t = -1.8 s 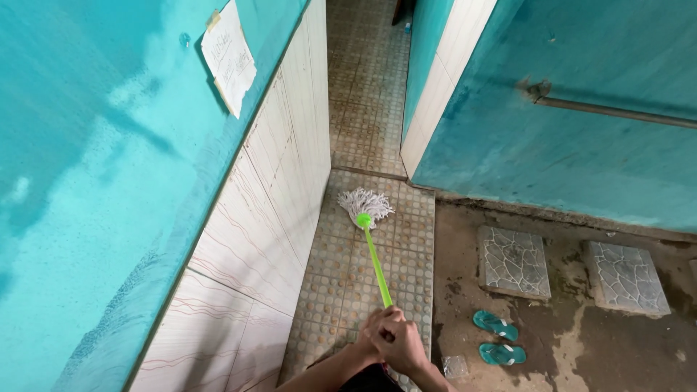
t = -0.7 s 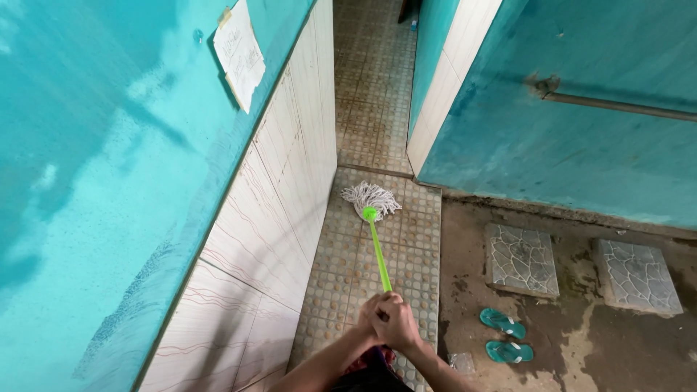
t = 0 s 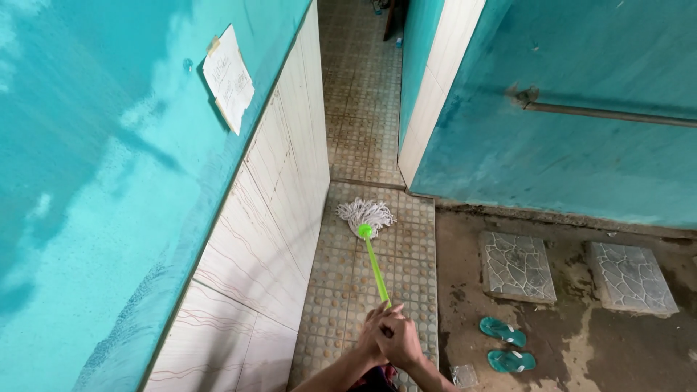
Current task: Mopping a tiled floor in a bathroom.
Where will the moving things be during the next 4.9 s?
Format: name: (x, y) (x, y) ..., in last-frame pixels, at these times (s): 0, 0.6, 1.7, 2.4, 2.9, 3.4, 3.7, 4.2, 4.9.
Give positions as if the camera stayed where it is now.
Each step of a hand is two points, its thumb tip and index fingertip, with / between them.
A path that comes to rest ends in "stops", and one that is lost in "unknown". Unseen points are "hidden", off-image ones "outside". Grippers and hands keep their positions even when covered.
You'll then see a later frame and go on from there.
string mop with green handle: (372, 256) (368, 255) (377, 264) (372, 266) (368, 254) (367, 252) (360, 273) (358, 263) (361, 266)
left hand: (403, 339)/(402, 317) (403, 317)/(400, 303) (405, 287)/(401, 279) (397, 299)/(396, 286) (387, 314)/(386, 290) (387, 311)/(386, 296) (374, 322)/(364, 282) (390, 320)/(386, 316) (397, 326)/(384, 334)
right hand: (375, 328)/(380, 331) (371, 317)/(378, 318) (389, 290)/(402, 278) (379, 300)/(383, 294) (372, 315)/(376, 307) (366, 309)/(371, 295) (368, 320)/(374, 313) (364, 315)/(361, 307) (367, 314)/(365, 304)

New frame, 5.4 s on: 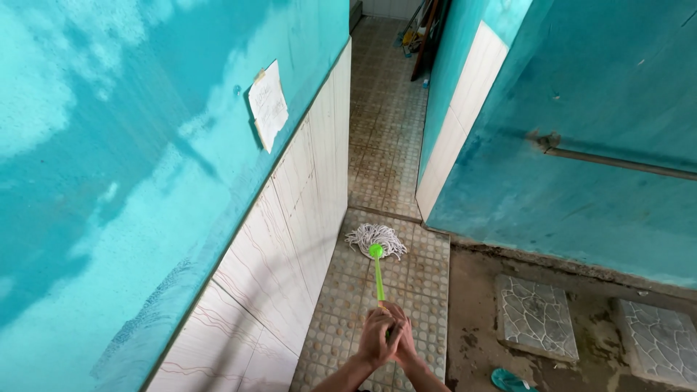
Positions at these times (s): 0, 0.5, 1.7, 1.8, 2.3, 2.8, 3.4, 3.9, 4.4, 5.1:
string mop with green handle: (378, 271) (381, 266) (381, 273) (381, 275) (380, 267) (386, 274) (392, 270) (391, 270) (385, 263) (380, 249)
left hand: (403, 323)/(396, 327) (411, 320)/(402, 326) (402, 303)/(398, 304) (404, 299)/(400, 301) (404, 341)/(399, 339) (415, 358)/(408, 357) (422, 341)/(416, 343) (419, 329)/(416, 331) (425, 335)/(416, 340) (414, 312)/(410, 318)
right hand: (371, 332)/(371, 318) (383, 311)/(375, 312) (379, 315)/(378, 313) (383, 306)/(382, 307) (379, 344)/(379, 332) (382, 345)/(384, 325) (405, 326)/(394, 314) (390, 339)/(392, 329) (403, 310)/(397, 316) (400, 317)/(392, 325)

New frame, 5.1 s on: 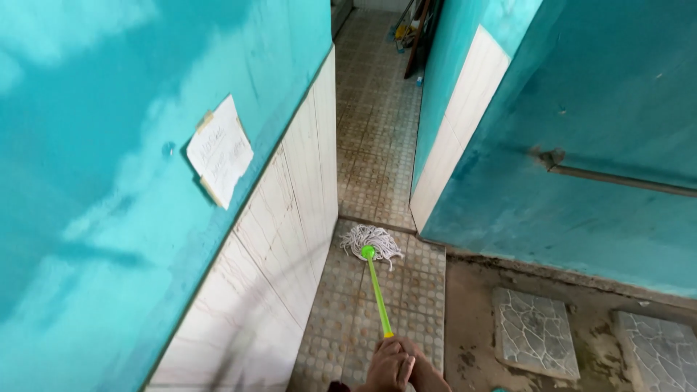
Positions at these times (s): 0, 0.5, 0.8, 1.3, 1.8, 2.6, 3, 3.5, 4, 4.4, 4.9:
string mop with green handle: (375, 280) (366, 249) (369, 240) (381, 198) (393, 173) (391, 142) (386, 119) (384, 108) (396, 96) (402, 94) (406, 84)
left hand: (411, 356)/(407, 362) (404, 319)/(397, 329) (401, 304)/(396, 313) (418, 258)/(414, 269) (426, 217)/(423, 227) (422, 179)/(421, 187) (416, 144)/(416, 149) (410, 126)/(406, 134) (426, 119)/(423, 125) (440, 112)/(433, 120) (444, 106)/(438, 114)

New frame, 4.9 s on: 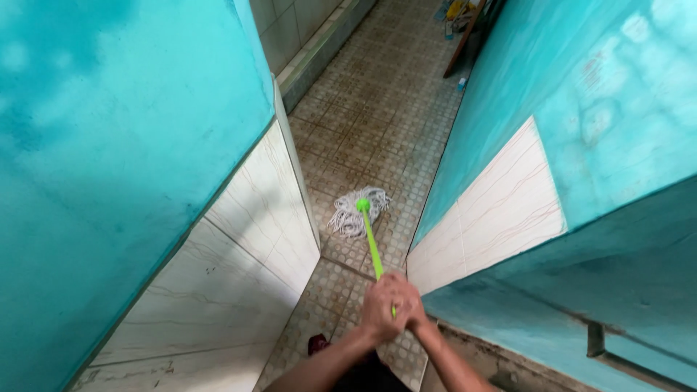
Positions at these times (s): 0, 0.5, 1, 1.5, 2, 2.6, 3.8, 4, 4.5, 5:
string mop with green handle: (369, 231) (369, 232) (365, 202) (353, 178) (347, 156) (366, 131) (367, 98) (367, 101) (361, 99) (360, 92)
left hand: (412, 303)/(402, 310) (405, 296)/(404, 299) (399, 262)/(395, 269) (379, 232)/(377, 236) (369, 213)/(359, 207) (371, 184)/(369, 169) (389, 152)/(388, 146) (387, 151)/(386, 145) (381, 152)/(381, 146) (375, 136)/(374, 128)
right hand: (382, 297)/(379, 289) (383, 295)/(379, 282) (382, 261)/(379, 251) (364, 230)/(363, 218) (348, 216)/(354, 194) (372, 180)/(377, 176) (368, 140)/(377, 147) (365, 140)/(376, 148) (358, 136)/(369, 144) (350, 120)/(362, 130)

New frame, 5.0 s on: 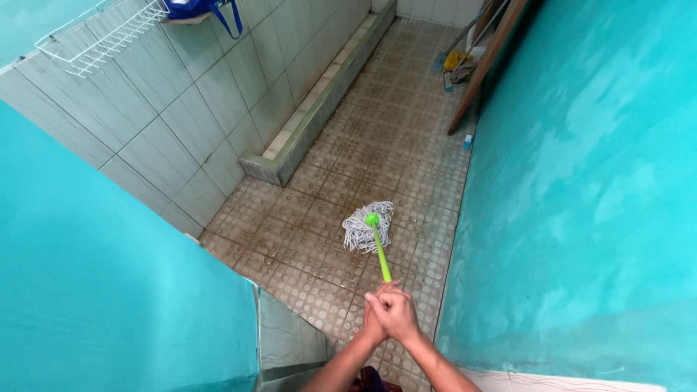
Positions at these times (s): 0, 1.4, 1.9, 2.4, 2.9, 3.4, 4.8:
string mop with green handle: (378, 243) (381, 201) (381, 198) (379, 194) (383, 194) (380, 185) (382, 181)
left hand: (401, 303)/(399, 288) (409, 259)/(402, 256) (407, 249)/(402, 247) (408, 252)/(400, 249) (408, 253)/(402, 247) (408, 244)/(403, 241) (406, 228)/(406, 221)
right hand: (368, 295)/(385, 308) (376, 253)/(394, 261) (366, 248)/(381, 254) (371, 252)/(385, 259) (375, 251)/(389, 259) (384, 245)/(393, 252) (380, 235)/(392, 243)

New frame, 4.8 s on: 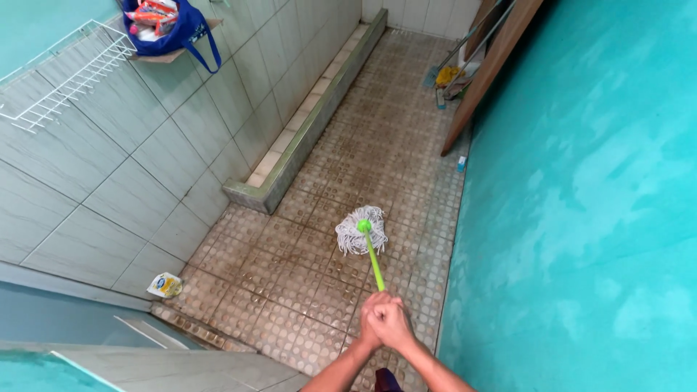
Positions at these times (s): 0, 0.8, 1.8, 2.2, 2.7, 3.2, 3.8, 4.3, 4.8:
string mop with green handle: (371, 250) (366, 261) (367, 256) (368, 251) (367, 254) (369, 256) (373, 265) stops
left hand: (398, 308)/(398, 298) (397, 314)/(394, 299) (395, 318)/(395, 306) (396, 319)/(395, 304) (397, 328)/(397, 315) (396, 320)/(392, 301) (406, 316)/(401, 308) (410, 320)/(406, 313) (407, 317)/(401, 308)
right hand: (369, 313)/(383, 323) (366, 319)/(382, 330) (370, 311)/(384, 321) (372, 312)/(384, 321) (369, 321)/(383, 331) (367, 311)/(382, 324) (375, 310)/(393, 324) (382, 312)/(395, 325) (383, 307)/(394, 319)

